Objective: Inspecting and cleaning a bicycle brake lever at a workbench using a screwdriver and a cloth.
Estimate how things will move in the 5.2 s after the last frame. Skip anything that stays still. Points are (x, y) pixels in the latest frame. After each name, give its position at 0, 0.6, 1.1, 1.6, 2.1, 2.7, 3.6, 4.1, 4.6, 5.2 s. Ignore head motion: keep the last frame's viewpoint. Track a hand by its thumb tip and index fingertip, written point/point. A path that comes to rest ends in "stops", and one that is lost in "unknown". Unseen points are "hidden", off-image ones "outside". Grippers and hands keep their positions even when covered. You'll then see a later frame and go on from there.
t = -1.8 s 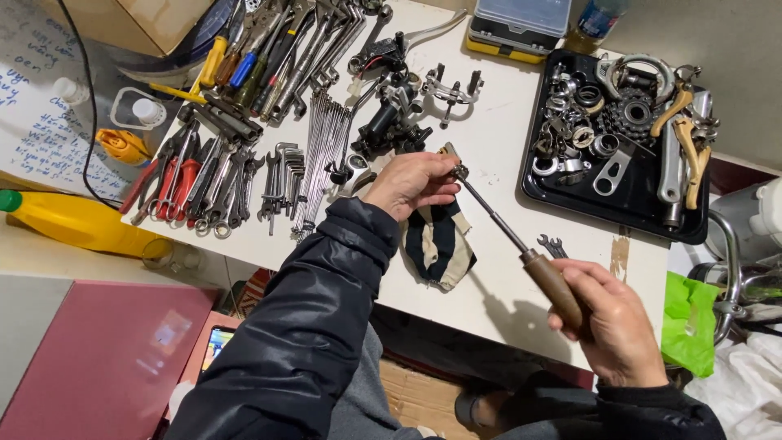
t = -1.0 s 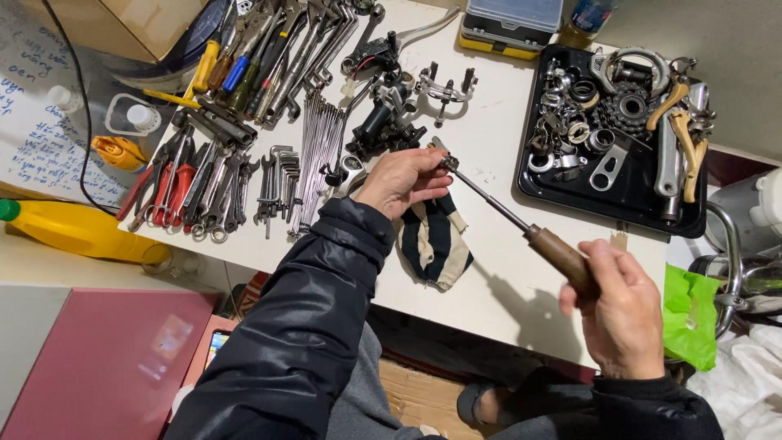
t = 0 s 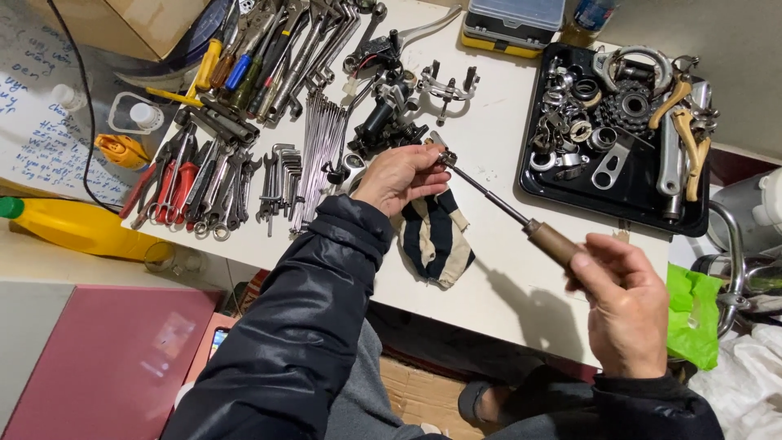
right hand: (582, 263)/(586, 241) (591, 251)/(581, 242) (596, 247)/(575, 241) (599, 247)/(590, 238) (582, 266)/(592, 236) (607, 246)/(586, 242) (593, 259)/(583, 238) (581, 268)/(577, 241) (594, 252)/(589, 237) (594, 256)/(580, 243)

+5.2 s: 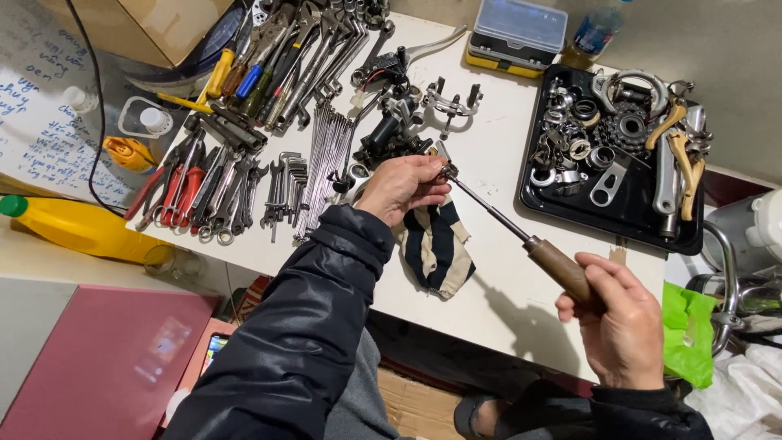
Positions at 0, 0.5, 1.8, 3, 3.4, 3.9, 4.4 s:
wooden-handled screwdriver: (533, 244) (529, 246) (510, 262) (511, 269) (508, 272) (513, 268) (514, 268)
right hand: (593, 272)/(579, 258) (583, 281)/(571, 260) (525, 299)/(523, 266) (545, 279)/(512, 284) (539, 285)/(509, 288) (550, 291)/(521, 271) (527, 304)/(526, 266)

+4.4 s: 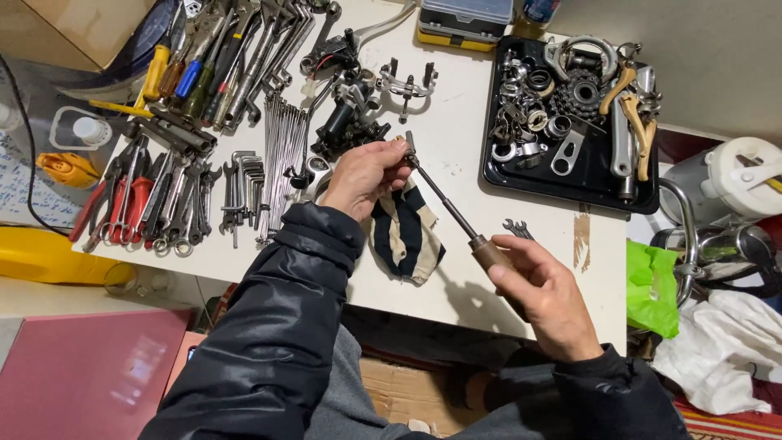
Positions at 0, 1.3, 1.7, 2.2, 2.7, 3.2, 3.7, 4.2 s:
right hand: (494, 277)/(491, 240) (492, 277)/(484, 248) (483, 288)/(490, 243) (485, 289)/(487, 246) (485, 284)/(482, 248) (483, 290)/(488, 242) (510, 273)/(486, 240) (505, 277)/(491, 250)

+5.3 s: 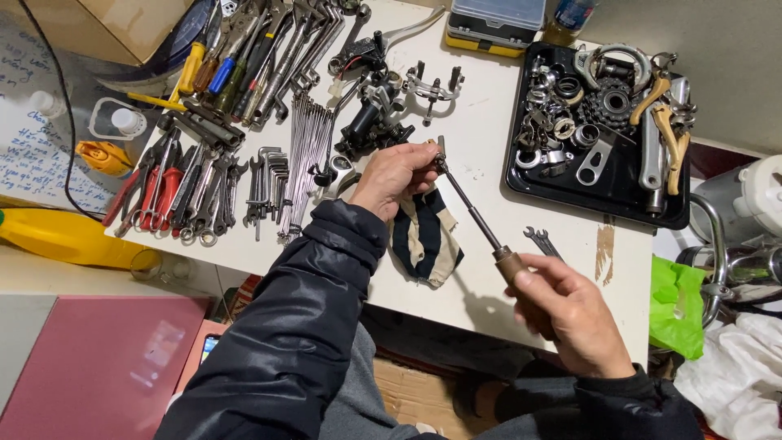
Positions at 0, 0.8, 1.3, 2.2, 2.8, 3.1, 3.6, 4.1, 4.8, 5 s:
right hand: (523, 282)/(512, 259) (511, 293)/(507, 258) (544, 278)/(517, 256) (508, 302)/(518, 250) (549, 269)/(518, 255) (535, 275)/(523, 253) (537, 271)/(510, 263) (522, 288)/(516, 261) (522, 288)/(513, 263) (531, 272)/(505, 272)

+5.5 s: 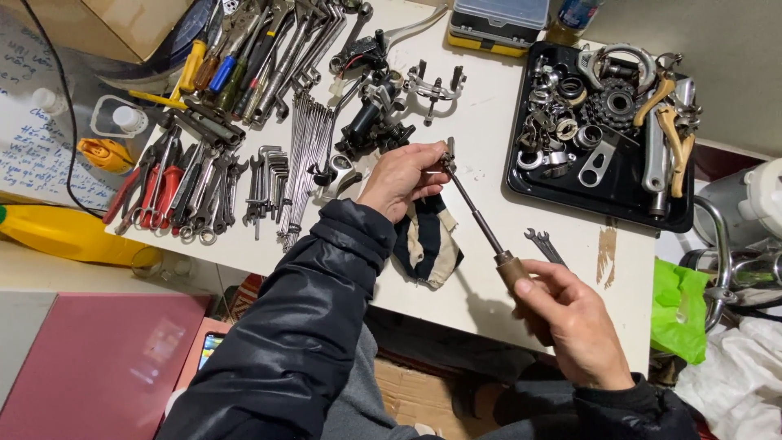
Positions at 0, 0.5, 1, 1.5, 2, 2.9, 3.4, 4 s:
wooden-handled screwdriver: (503, 258) (505, 261) (509, 263) (512, 275) (514, 278) (528, 273) (540, 265) (581, 252)
tan brake lever: (442, 144) (444, 148) (434, 166) (429, 160) stops
small metal clamp piece: (448, 164) (450, 166) (454, 170) (466, 203) (466, 209) (474, 206) (478, 191) (473, 194)
left hand: (439, 150)/(446, 151) (440, 150)/(449, 155) (445, 155)/(451, 163) (443, 165)/(449, 170) (449, 181)/(455, 182) (463, 201)/(466, 201) (473, 207)/(477, 197) (449, 191)/(435, 179)
right hand: (526, 286)/(515, 267) (517, 298)/(514, 272) (521, 299)/(515, 277) (521, 304)/(523, 289) (524, 307)/(534, 284) (542, 304)/(551, 275) (557, 299)/(561, 271) (605, 282)/(608, 249)

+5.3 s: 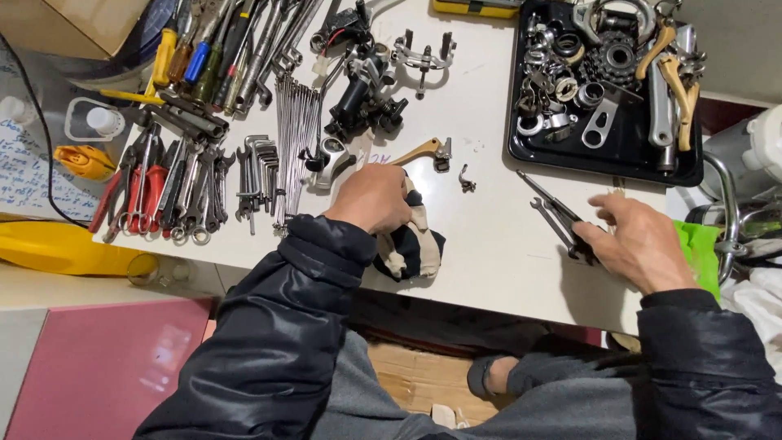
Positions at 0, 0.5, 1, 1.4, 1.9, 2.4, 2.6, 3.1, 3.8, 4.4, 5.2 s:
black and beige cloth: (409, 235) (440, 237) (440, 247) (440, 257) (449, 262) (447, 259) (446, 259) (445, 259) (445, 258) (446, 257) (444, 252)
left hand: (391, 208)/(394, 205) (431, 216)/(428, 204) (425, 183)/(417, 172) (449, 189)/(450, 183) (472, 187)/(470, 177) (468, 182)/(467, 175) (469, 180)/(468, 174) (476, 181)/(469, 180) (464, 174)/(453, 174) (458, 170)/(457, 174) (449, 168)/(450, 178)
right hand: (582, 231)/(595, 206) (465, 265)/(467, 212) (456, 275)/(474, 267) (461, 266)/(470, 256) (467, 267)/(474, 254) (470, 264)/(473, 254) (477, 263)/(473, 255) (483, 263)/(472, 253) stops

